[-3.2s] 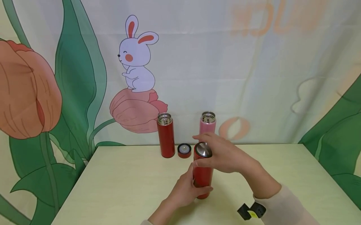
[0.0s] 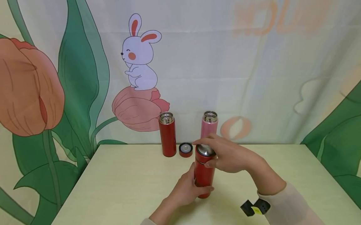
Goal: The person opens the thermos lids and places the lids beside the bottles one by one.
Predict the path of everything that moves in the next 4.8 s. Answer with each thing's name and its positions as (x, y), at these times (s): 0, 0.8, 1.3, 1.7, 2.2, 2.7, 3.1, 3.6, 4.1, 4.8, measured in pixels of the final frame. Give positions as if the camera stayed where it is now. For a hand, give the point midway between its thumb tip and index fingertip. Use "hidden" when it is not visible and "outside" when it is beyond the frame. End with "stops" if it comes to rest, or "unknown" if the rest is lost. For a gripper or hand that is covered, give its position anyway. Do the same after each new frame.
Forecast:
red thermos lid: (205, 153) (210, 146) (219, 143) (223, 147) (225, 157) (224, 165) (224, 170) (225, 174) (227, 175) (226, 177)
right hand: (194, 149) (197, 142) (206, 141) (211, 143) (213, 153) (213, 160) (212, 163) (213, 166) (214, 169) (216, 171)

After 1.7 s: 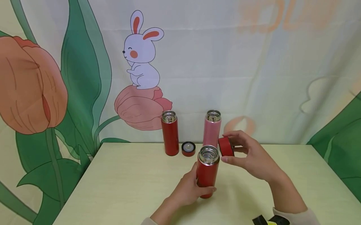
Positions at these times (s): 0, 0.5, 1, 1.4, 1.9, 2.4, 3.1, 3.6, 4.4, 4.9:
red thermos bottle: (208, 172) (207, 172) (207, 172) (206, 172) (207, 172) (207, 171) (206, 172) (206, 172) (202, 168) (197, 167)
red thermos lid: (226, 148) (228, 157) (227, 165) (227, 170) (228, 174) (229, 175) (229, 178) (231, 178) (230, 179) (226, 178)
left hand: (204, 165) (204, 165) (204, 165) (204, 165) (204, 165) (204, 166) (203, 169) (204, 168) (201, 166) (197, 163)
right hand: (214, 143) (216, 153) (216, 160) (215, 163) (215, 166) (217, 169) (219, 171) (220, 171) (219, 171) (216, 170)

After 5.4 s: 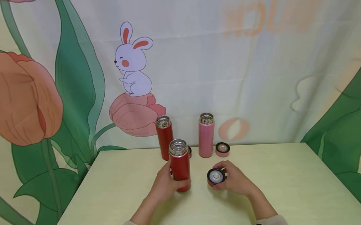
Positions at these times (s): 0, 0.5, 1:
red thermos bottle: (180, 166) (169, 163) (163, 161)
red thermos lid: (216, 178) (205, 174) (195, 174)
left hand: (181, 163) (171, 160) (165, 158)
right hand: (206, 170) (196, 167) (187, 167)

